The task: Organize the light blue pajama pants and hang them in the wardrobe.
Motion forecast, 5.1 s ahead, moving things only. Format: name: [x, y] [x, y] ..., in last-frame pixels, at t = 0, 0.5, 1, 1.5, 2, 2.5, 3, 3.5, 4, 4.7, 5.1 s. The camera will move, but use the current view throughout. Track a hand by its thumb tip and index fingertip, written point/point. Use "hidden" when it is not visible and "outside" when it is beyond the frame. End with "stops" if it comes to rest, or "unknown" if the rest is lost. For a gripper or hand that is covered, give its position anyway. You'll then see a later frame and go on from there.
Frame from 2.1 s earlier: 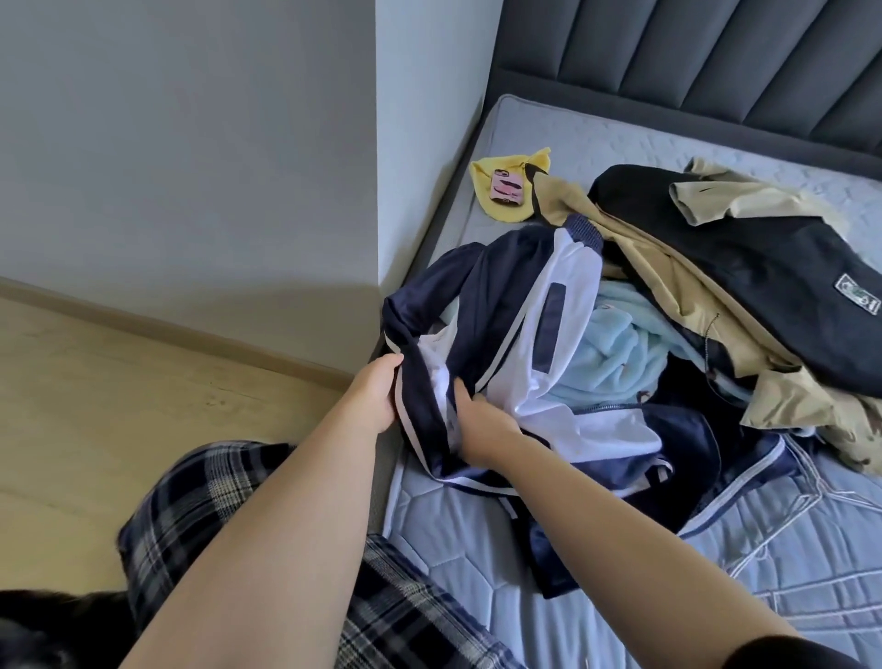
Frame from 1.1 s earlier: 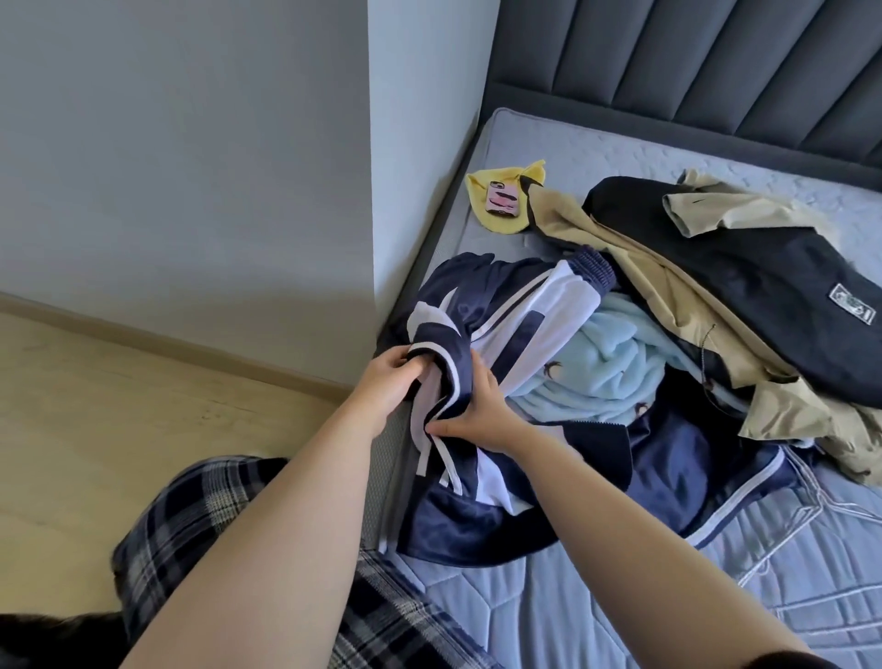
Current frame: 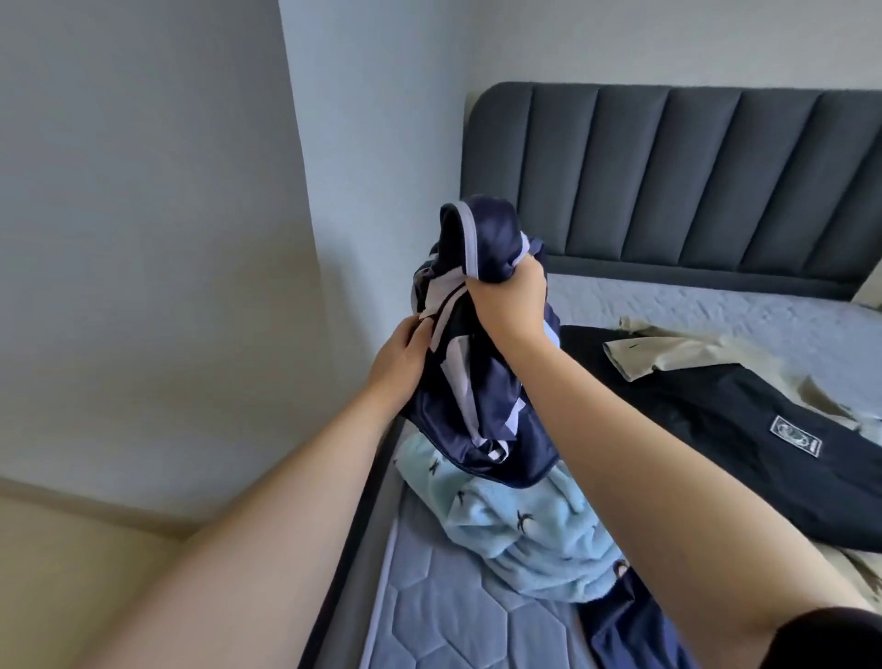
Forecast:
navy and white track jacket: [475, 359] [443, 271] [449, 487] [424, 484] [395, 497] [378, 497] [369, 503] [375, 512] [379, 492] [387, 486] [364, 521]
left hand: [426, 317]/[435, 315] [390, 253]/[395, 243] [391, 429]/[397, 427] [384, 524]/[358, 502] [353, 520]/[359, 504] [332, 499]/[337, 490] [337, 496]/[326, 500] [313, 500]/[339, 480] [319, 517]/[345, 492] [330, 501]/[340, 481] [329, 497]/[337, 498]
right hand: [480, 275]/[489, 273] [453, 220]/[449, 208] [503, 424]/[522, 394] [463, 523]/[438, 483] [442, 492]/[426, 504] [333, 573]/[371, 485] [426, 506]/[419, 520] [445, 524]/[435, 519] [408, 536]/[416, 476] [419, 537]/[422, 529] [409, 528]/[407, 523]

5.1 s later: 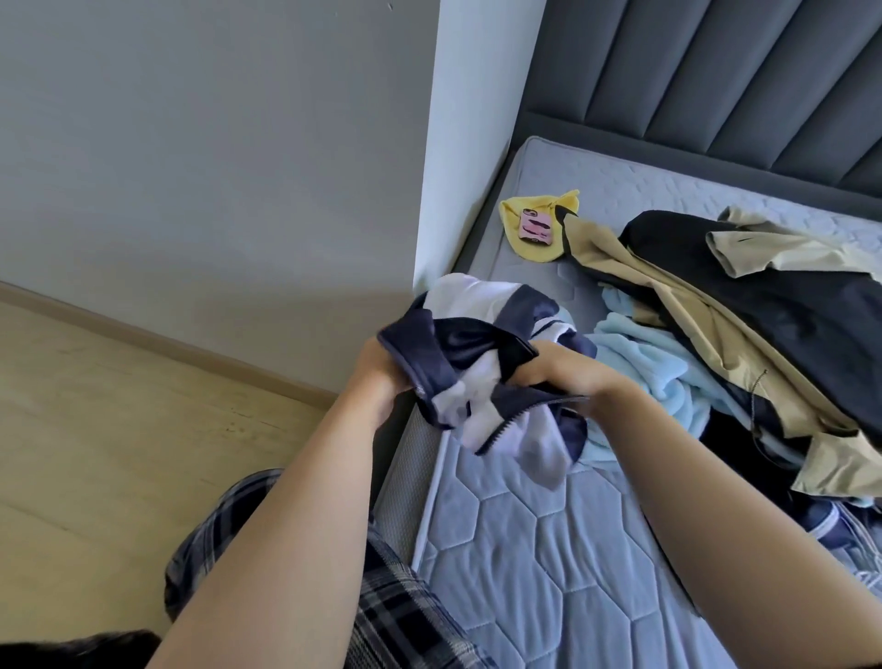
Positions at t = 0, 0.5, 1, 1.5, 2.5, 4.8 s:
navy and white track jacket: [482, 366] [459, 366] [460, 381] [450, 369] [482, 350] [482, 350]
light blue pajama pants: [648, 379] [648, 379] [648, 379] [624, 366] outside hidden
right hand: [503, 385]/[505, 379] [484, 340]/[473, 338] [558, 367]/[546, 334] [597, 357]/[604, 348] outside outside

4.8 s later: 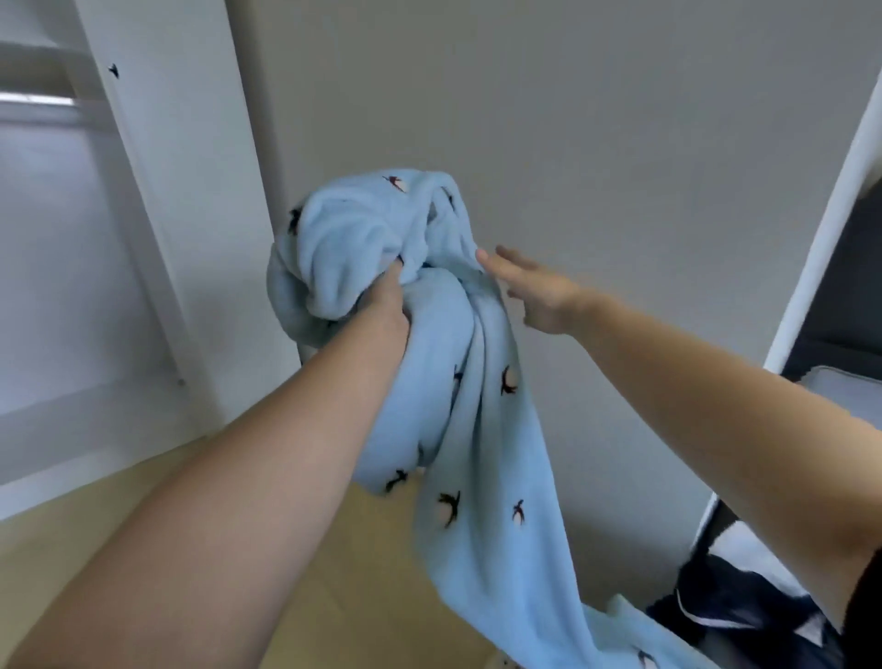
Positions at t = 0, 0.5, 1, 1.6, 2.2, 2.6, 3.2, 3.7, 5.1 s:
light blue pajama pants: [441, 386] [497, 448] [521, 436] [437, 352] [392, 291] [437, 335] [490, 412] [516, 463] outside
left hand: [399, 262]/[411, 276] [465, 312]/[472, 313] [495, 305]/[493, 303] [384, 154]/[391, 158] [324, 60]/[323, 79] [387, 118]/[392, 107] [368, 224]/[372, 232] [541, 318]/[569, 302] outside
right hand: [472, 257]/[486, 258] [513, 304]/[502, 312] [538, 345]/[534, 349] [431, 211]/[420, 211] [460, 137]/[435, 141] [514, 161]/[506, 161] [584, 191]/[597, 215] [584, 251]/[585, 247] outside

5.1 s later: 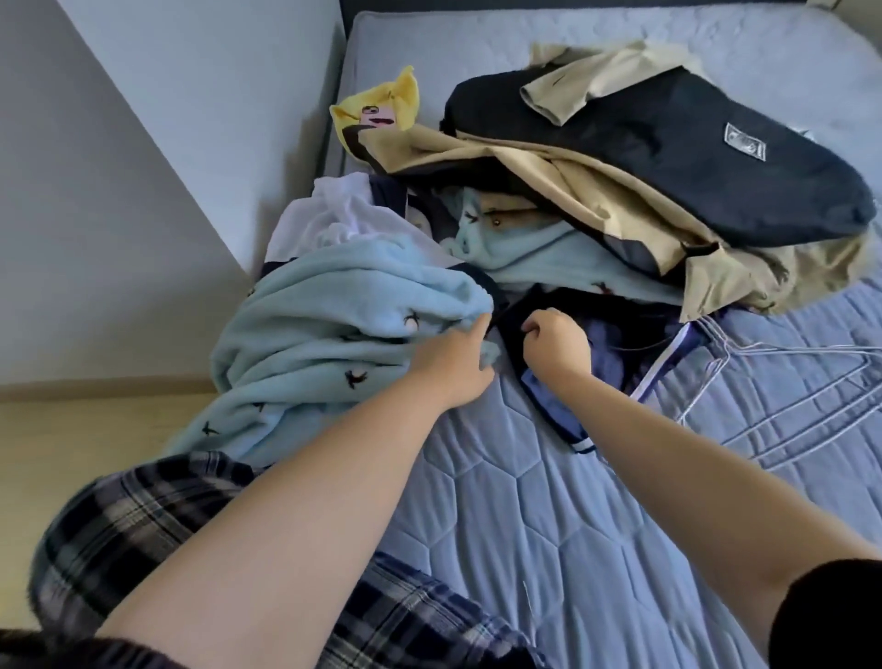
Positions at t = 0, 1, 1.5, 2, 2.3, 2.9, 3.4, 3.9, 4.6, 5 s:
light blue pajama pants: [338, 345] [336, 339] [336, 339] [336, 339] [336, 339] [338, 330] [321, 357] [317, 347] [313, 343] [287, 352]
white wire hanger: hidden [733, 415] [642, 396] [537, 274] [468, 191] [448, 256] [343, 264] [321, 228] [355, 297] [389, 316]
left hand: [485, 359]/[486, 307] [499, 417]/[515, 407] [468, 382]/[469, 415] [391, 371]/[386, 366] [429, 423]/[411, 346] [320, 334]/[333, 325] [240, 313]/[248, 298] [247, 325]/[261, 347] [191, 336]/[203, 351] [126, 334]/[137, 348]
right hand: [540, 331]/[526, 329] [666, 392]/[673, 396] [569, 354]/[561, 352] [461, 260]/[446, 262] [454, 216]/[421, 196] [427, 312]/[428, 321] [327, 321]/[343, 334] [346, 267]/[338, 273] [432, 281]/[416, 262] [444, 308]/[422, 291]

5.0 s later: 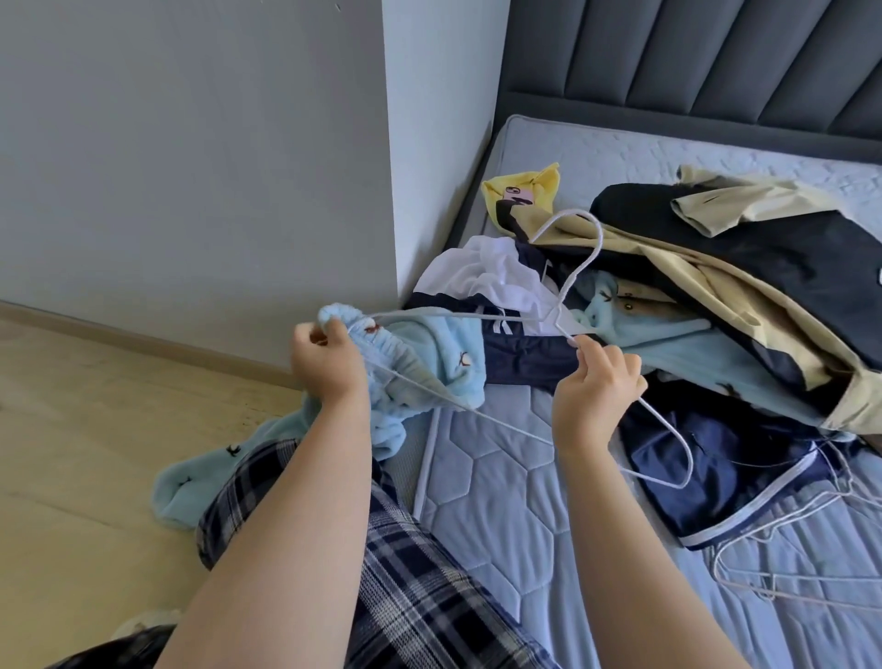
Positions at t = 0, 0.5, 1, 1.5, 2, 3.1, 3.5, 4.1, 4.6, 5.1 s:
light blue pajama pants: [400, 372] [399, 389] [337, 338] [202, 356] [70, 385] outside outside outside outside outside
white wire hanger: [537, 361] [503, 364] [343, 163] [6, 133] outside outside outside hidden outside outside
left hand: [329, 319]/[333, 333] [419, 329]/[419, 315] [259, 198]/[265, 214] outside outside unknown
right hand: [592, 367]/[574, 347] [538, 344]/[521, 340] [370, 299]/[387, 286] [232, 206]/[229, 216] outside outside outside outside outside outside

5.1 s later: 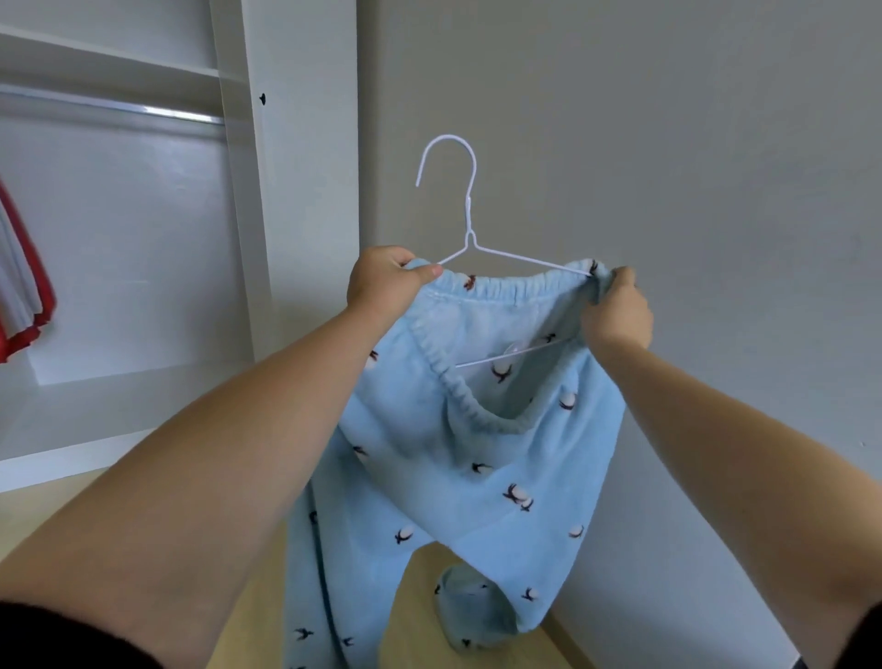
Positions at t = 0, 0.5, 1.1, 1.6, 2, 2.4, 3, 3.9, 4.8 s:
light blue pajama pants: [462, 462] [483, 518] [468, 510] [485, 479] [489, 445] [498, 438] [516, 451] [494, 477] [433, 477]
white wire hanger: [475, 283] [471, 305] [465, 314] [459, 265] [476, 218] [502, 216] [505, 249] [506, 251] [444, 256]
left hand: [436, 267]/[409, 280] [438, 292]/[428, 305] [425, 299]/[423, 298] [420, 253]/[421, 256] [430, 206]/[431, 206] [435, 195]/[438, 200] [469, 274]/[468, 290] [410, 241]/[398, 232] [392, 254]/[375, 261]
right hand: [597, 298]/[609, 290] [503, 296]/[491, 314] [548, 328]/[536, 341] [545, 254]/[551, 259] [541, 199]/[540, 188] [553, 223]/[574, 235] [564, 253]/[569, 257] [574, 250]/[578, 254] [508, 255]/[501, 250]

